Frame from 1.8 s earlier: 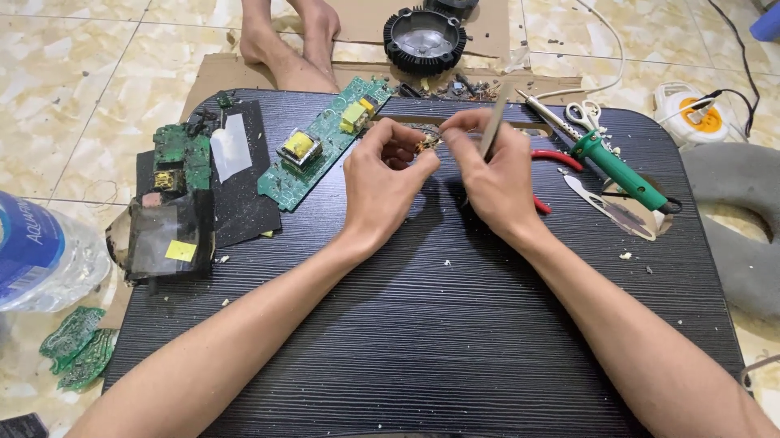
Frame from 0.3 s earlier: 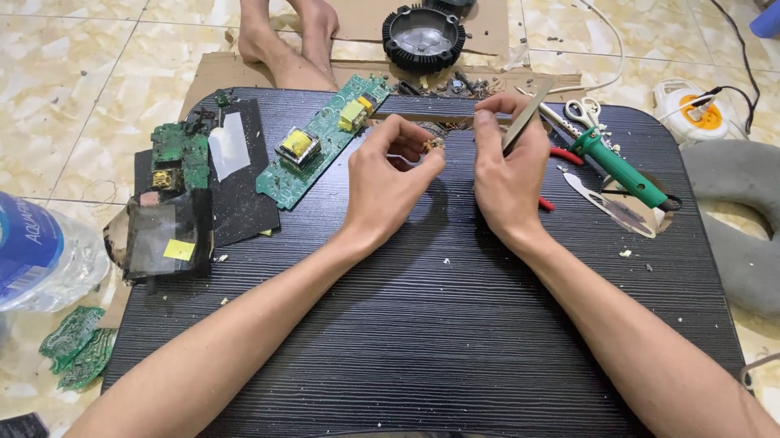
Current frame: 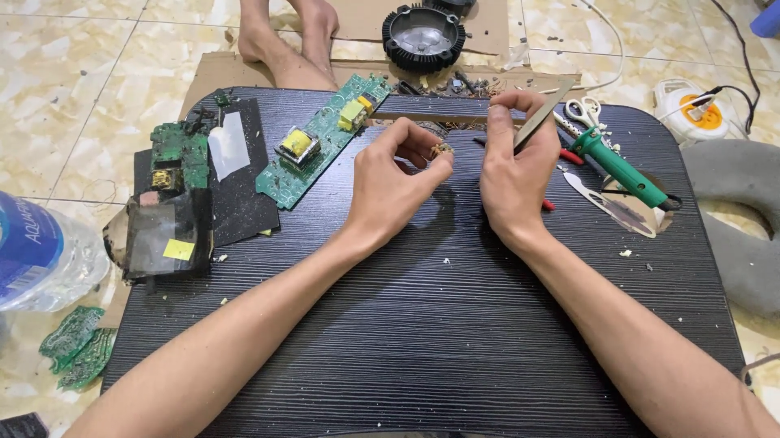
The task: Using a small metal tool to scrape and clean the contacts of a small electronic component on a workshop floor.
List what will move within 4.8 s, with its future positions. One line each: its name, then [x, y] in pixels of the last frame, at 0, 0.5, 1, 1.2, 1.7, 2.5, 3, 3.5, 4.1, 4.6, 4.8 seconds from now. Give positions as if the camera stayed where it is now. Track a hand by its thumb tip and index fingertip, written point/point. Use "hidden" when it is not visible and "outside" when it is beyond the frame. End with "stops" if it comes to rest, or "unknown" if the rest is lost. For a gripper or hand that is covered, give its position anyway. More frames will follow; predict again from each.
small copper-wound transformer: [442, 150] [446, 149] [435, 146] [419, 129] [427, 125] [430, 123] [433, 131] [439, 132] stops
metal tweezers: [535, 123] [545, 125] [541, 123] [518, 124] [480, 136] [475, 142] [519, 111] [506, 108] [503, 122] [492, 123] [489, 121]
left hand: [450, 159]/[437, 148] [449, 161]/[441, 150] [440, 156]/[431, 147] [423, 137]/[414, 130] [432, 135]/[421, 122] [437, 132]/[424, 117] [440, 143]/[427, 126] [445, 148]/[436, 126] [437, 144]/[438, 120] [433, 142]/[428, 118] [426, 138]/[424, 116]
right hand: [501, 107]/[494, 102] [515, 106]/[511, 101] [507, 108]/[504, 100] [483, 125]/[477, 116] [445, 139]/[440, 127] [440, 151]/[436, 140] [492, 126]/[496, 108] [485, 115]/[489, 103] [466, 113]/[467, 108] [449, 139]/[453, 118] [446, 143]/[448, 125]

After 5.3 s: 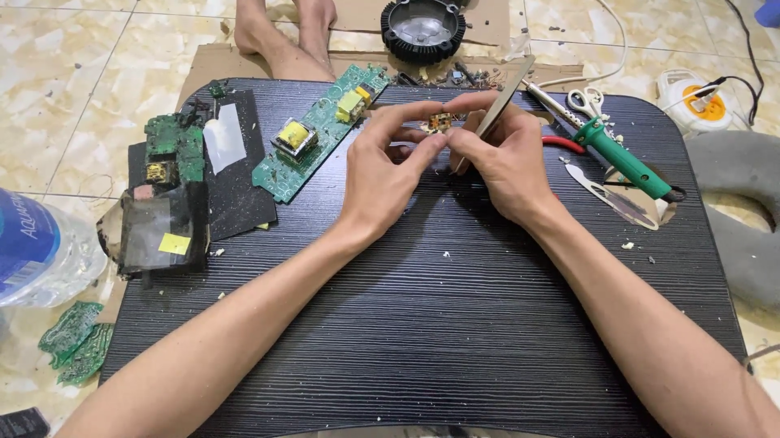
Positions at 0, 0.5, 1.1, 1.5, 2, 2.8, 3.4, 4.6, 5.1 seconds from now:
small copper-wound transformer: [440, 122] [429, 124] [431, 127] [434, 127] [431, 126] stops
metal tweezers: [495, 113] [502, 101] [499, 105] [499, 105] [498, 105] [498, 105] [502, 111] [511, 114] [504, 117]
left hand: [446, 138]/[443, 105] [424, 134]/[429, 111] [431, 139]/[429, 114] [440, 141]/[430, 117] [436, 140]/[427, 117] [438, 143]/[427, 121] [435, 136]/[421, 120] [430, 130]/[420, 129] [427, 132]/[415, 131]
right hand: [445, 136]/[447, 106] [479, 100]/[474, 97] [461, 115]/[470, 100] [458, 116]/[468, 100] [463, 111]/[471, 97] [457, 114]/[467, 102] [456, 119]/[468, 106] [466, 106]/[483, 99] [459, 115]/[475, 103]

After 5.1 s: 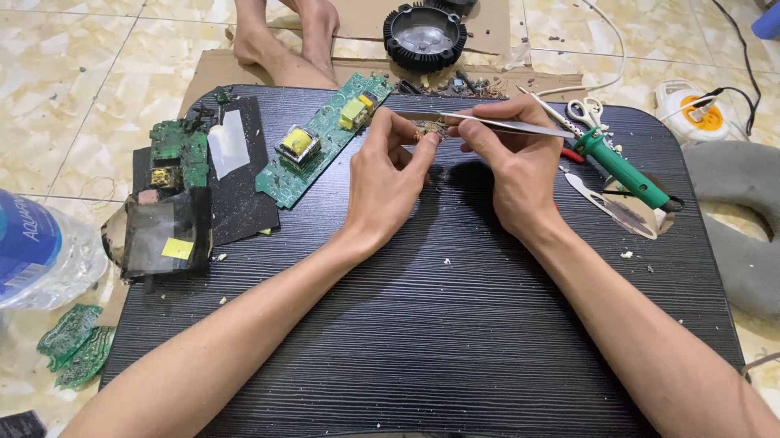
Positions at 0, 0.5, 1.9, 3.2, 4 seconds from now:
metal tweezers: [507, 124] [505, 124] [478, 118] [467, 120] [456, 123]
left hand: [430, 138]/[418, 137] [432, 139]/[421, 137] [435, 139]/[439, 127] [436, 147]/[435, 137] [439, 139]/[434, 127]
right hand: [462, 122]/[478, 110] [462, 123]/[475, 114] [450, 130]/[445, 133] [441, 136]/[441, 90] [444, 140]/[444, 128]

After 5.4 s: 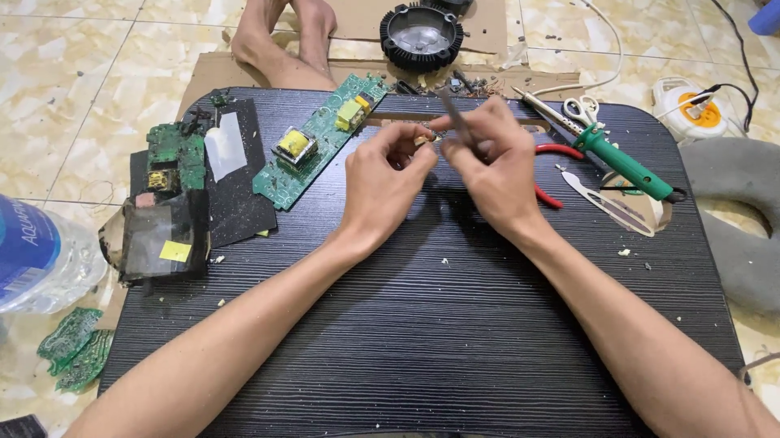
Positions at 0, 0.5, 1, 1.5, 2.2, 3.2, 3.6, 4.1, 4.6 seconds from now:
small copper-wound transformer: [425, 140] [418, 138] [422, 139] [414, 143] [418, 131] [414, 126] [430, 133] [437, 125] [439, 129]
metal tweezers: [461, 125] [507, 109] [459, 120] [493, 103] [475, 116] [467, 114] [463, 119] [468, 120] [462, 123]
left hand: [431, 150]/[432, 143] [425, 146]/[426, 136] [429, 149]/[429, 137] [418, 153]/[421, 146] [416, 130]/[421, 116] [418, 132]/[415, 108] [432, 143]/[436, 121] [430, 147]/[421, 109] [425, 139]/[418, 115]
right hand: [443, 142]/[434, 119] [483, 115]/[480, 113] [441, 145]/[446, 76] [476, 115]/[476, 121] [453, 140]/[451, 116] [451, 134]/[443, 123] [450, 129]/[452, 108] [443, 140]/[451, 116] [451, 145]/[452, 121]

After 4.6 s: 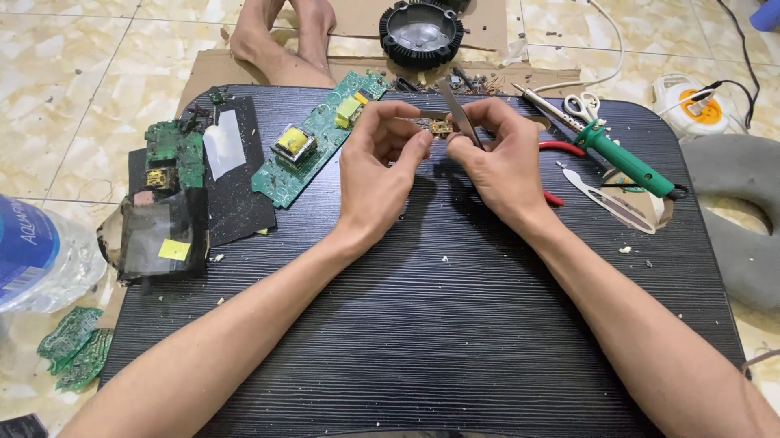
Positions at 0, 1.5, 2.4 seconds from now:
small copper-wound transformer: [440, 127] [425, 118] [437, 136]
metal tweezers: [463, 120] [455, 120] [512, 111]
left hand: [426, 136]/[419, 112] [428, 128]/[425, 108] [434, 153]/[438, 128]
right hand: [452, 142]/[453, 119] [458, 152]/[453, 151] [480, 111]/[478, 116]

